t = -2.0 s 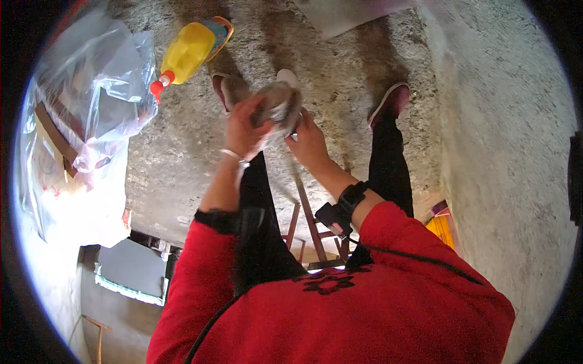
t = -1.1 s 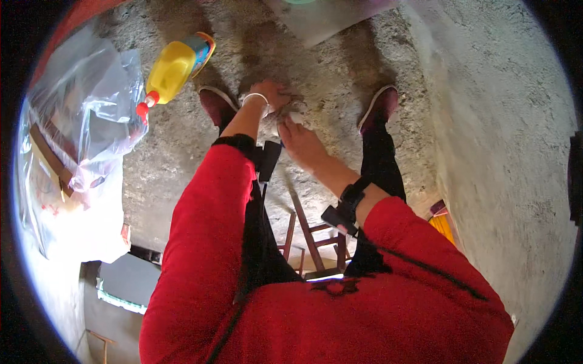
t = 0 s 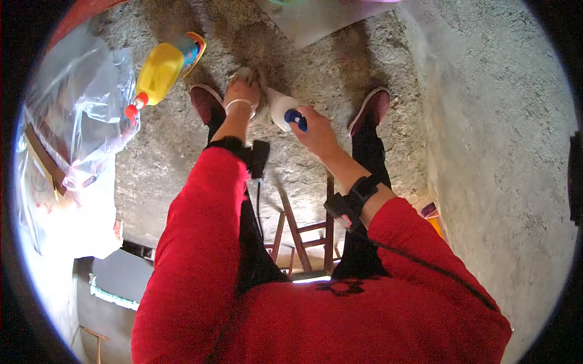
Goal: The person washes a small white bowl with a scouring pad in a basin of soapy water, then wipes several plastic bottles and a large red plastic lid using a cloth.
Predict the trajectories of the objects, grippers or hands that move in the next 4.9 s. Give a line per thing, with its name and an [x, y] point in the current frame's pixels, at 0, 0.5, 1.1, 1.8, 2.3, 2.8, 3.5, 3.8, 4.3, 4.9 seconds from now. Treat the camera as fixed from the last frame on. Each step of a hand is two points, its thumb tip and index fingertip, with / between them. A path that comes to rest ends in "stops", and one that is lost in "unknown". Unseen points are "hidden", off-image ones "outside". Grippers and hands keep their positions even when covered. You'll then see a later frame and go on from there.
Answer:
grey-brown cloth: [251, 89] [316, 132] [274, 151] [280, 156] [306, 149] [266, 88] [298, 87] [308, 112] [309, 138] [322, 128]
white bottle with blue pump: [282, 108] [293, 97] [271, 115] [274, 115] [266, 122] [269, 133] [270, 112] [259, 118] [302, 40] outside
left hand: [259, 76]/[248, 76] [297, 115]/[301, 117] [252, 112]/[267, 122] [259, 126]/[271, 134] [277, 149]/[267, 144] [276, 148]/[252, 128] [274, 136]/[247, 123] [257, 136]/[247, 123] [243, 120]/[224, 75] outside
right hand: [293, 119]/[299, 105] [310, 95]/[316, 87] [282, 118]/[283, 110] [276, 149]/[285, 125] [318, 166]/[320, 140] [262, 116]/[263, 98] [288, 97]/[300, 87] [307, 129]/[321, 116] [305, 160]/[313, 140] [313, 143]/[323, 125]

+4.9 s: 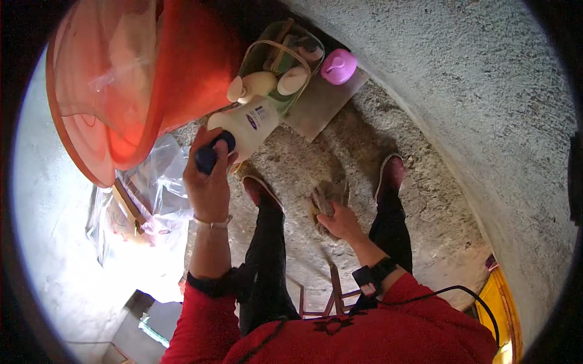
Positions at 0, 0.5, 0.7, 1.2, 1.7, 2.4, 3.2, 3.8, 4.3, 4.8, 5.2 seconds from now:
grey-brown cloth: [327, 202] [327, 200] [326, 199] [330, 193] [332, 196] [332, 180] [321, 191] [331, 173] [334, 177] [339, 178] [340, 179]
white bottle with blue pump: [244, 127] [258, 104] [263, 100] [271, 90] [271, 95] [270, 103] stops
white pump bottle with red collar: [292, 80] [292, 80] [292, 80] [292, 80] [292, 80] [296, 151] [323, 239] [325, 224] [271, 92] [295, 79] [299, 77]
left hand: [220, 141]/[217, 129] [238, 98]/[234, 95] [251, 90]/[246, 88] [273, 85]/[265, 82] [298, 84]/[281, 59] [292, 172]/[292, 175] [294, 219]/[292, 228] [241, 205]/[230, 193] [190, 106]/[191, 116] [284, 82]/[277, 84] [306, 54]/[304, 45]
right hand: [319, 215]/[331, 200] [315, 216]/[326, 201] [315, 216]/[326, 202] [320, 209]/[329, 196] [321, 212]/[331, 200] [323, 202]/[327, 187] [317, 200]/[322, 187] [353, 183]/[344, 175] [357, 168]/[342, 160] [366, 175]/[352, 165] [361, 176]/[354, 169]

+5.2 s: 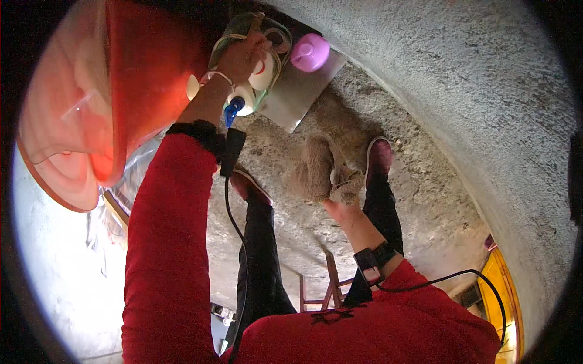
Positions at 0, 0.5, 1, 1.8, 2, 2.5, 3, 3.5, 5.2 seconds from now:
grey-brown cloth: [321, 171] [328, 169] [336, 170] [268, 217] [301, 206] [278, 189] [284, 220] [306, 226] [349, 226]
pink pump bottle: [310, 53] [310, 53] [313, 58] [310, 204] [307, 255] [279, 254] [256, 191] [283, 156] [292, 78]
left hand: [269, 45]/[267, 36] [275, 60]/[270, 46] [311, 63]/[304, 51] [295, 261]/[298, 256] [287, 281]/[294, 276] [279, 286]/[283, 282] [266, 248]/[256, 247] [263, 217]/[256, 209] [295, 79]/[293, 76]
right hand: [343, 166]/[334, 160] [349, 165]/[337, 155] [357, 173]/[345, 166] [275, 231]/[272, 209] [296, 225]/[304, 214] [280, 222]/[284, 205] [270, 213]/[260, 207] [279, 212]/[277, 190] [381, 225]/[358, 213]

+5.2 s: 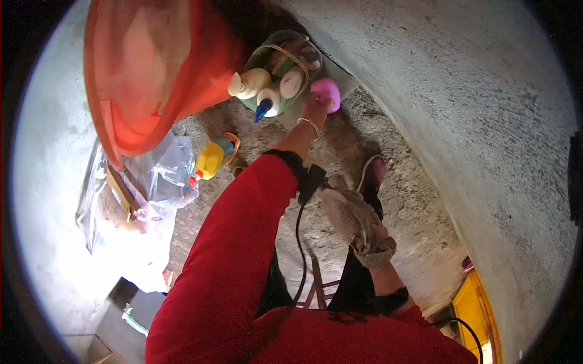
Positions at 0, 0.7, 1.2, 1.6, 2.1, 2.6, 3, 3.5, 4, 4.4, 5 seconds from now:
grey-brown cloth: [355, 221] [331, 204] [137, 186] [68, 66] hidden [128, 125] outside [120, 108] [110, 69] [128, 25] [121, 111]
large red plastic lid: [102, 91] [102, 91] [102, 91] [132, 49] [131, 51] [135, 50] [123, 66] [136, 57] [139, 53] [142, 47] [129, 53]
left hand: [328, 96]/[326, 94] [289, 174]/[307, 164] [141, 222]/[153, 184] [146, 138]/[160, 129] [136, 129]/[138, 118] [144, 138]/[145, 124] [126, 145]/[132, 123] [136, 138]/[140, 121] [139, 131]/[139, 115] [140, 134]/[140, 118] [131, 142]/[132, 125]
right hand: [381, 223]/[364, 211] [397, 215]/[354, 198] [151, 225]/[151, 171] [60, 84]/[64, 39] unknown

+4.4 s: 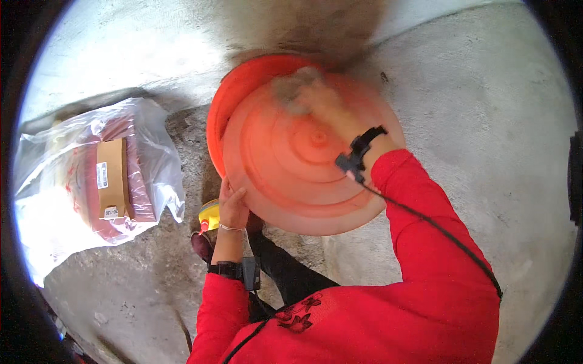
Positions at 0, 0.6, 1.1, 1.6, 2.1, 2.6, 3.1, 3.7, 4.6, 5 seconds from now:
grey-brown cloth: [296, 89] [280, 175] [271, 107] [321, 206] [291, 203] [377, 132] [316, 140] [244, 89] [184, 128] [273, 129]
large red plastic lid: [314, 147] [308, 141] [304, 157] [317, 153] [297, 134] [290, 148] [282, 153] [286, 159] [244, 169] [228, 175]
left hand: [246, 187]/[237, 166] [238, 187]/[229, 165] [236, 188]/[225, 164] [242, 178]/[242, 161] [245, 200]/[244, 178] [237, 219]/[229, 186] [234, 225]/[225, 195] [236, 230]/[224, 196] [214, 243]/[203, 213] [203, 242]/[191, 210]
right hand: [306, 102]/[302, 97] [264, 206]/[257, 194] [258, 117]/[257, 109] [333, 234]/[322, 228] [277, 243]/[269, 234] [361, 147]/[362, 139] [324, 162]/[320, 153] [255, 102]/[257, 103] [195, 133]/[192, 128] [272, 148]/[266, 138]

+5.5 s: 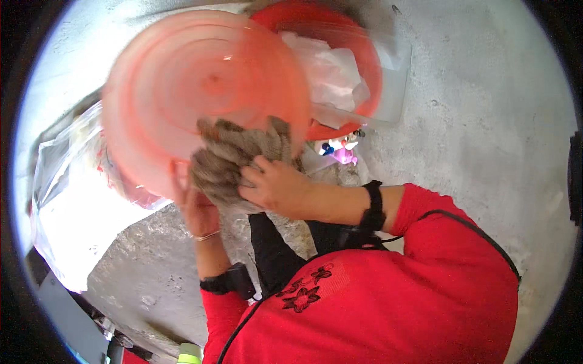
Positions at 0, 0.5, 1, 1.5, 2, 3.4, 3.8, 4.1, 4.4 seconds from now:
grey-brown cloth: [237, 159] [238, 97] [341, 148] [330, 139] [371, 172] [254, 145] [252, 85] [273, 113] [251, 94]
large red plastic lid: [210, 96] [96, 153] [101, 157] [132, 108] [323, 54] [288, 62] stops
left hand: [197, 177]/[174, 157] [113, 253]/[89, 243] [119, 253]/[97, 243] [126, 244]/[102, 213] [267, 129]/[253, 105] [267, 200]/[269, 196] [258, 202]/[260, 197] [264, 206]/[265, 200] [259, 203]/[261, 197]
right hand: [262, 192]/[257, 185] [267, 106]/[248, 93] [353, 162]/[346, 155] [352, 156]/[342, 149] [385, 180]/[379, 170] [272, 140]/[261, 141] [256, 90]/[253, 83] [287, 121]/[287, 116] [258, 96]/[258, 90]

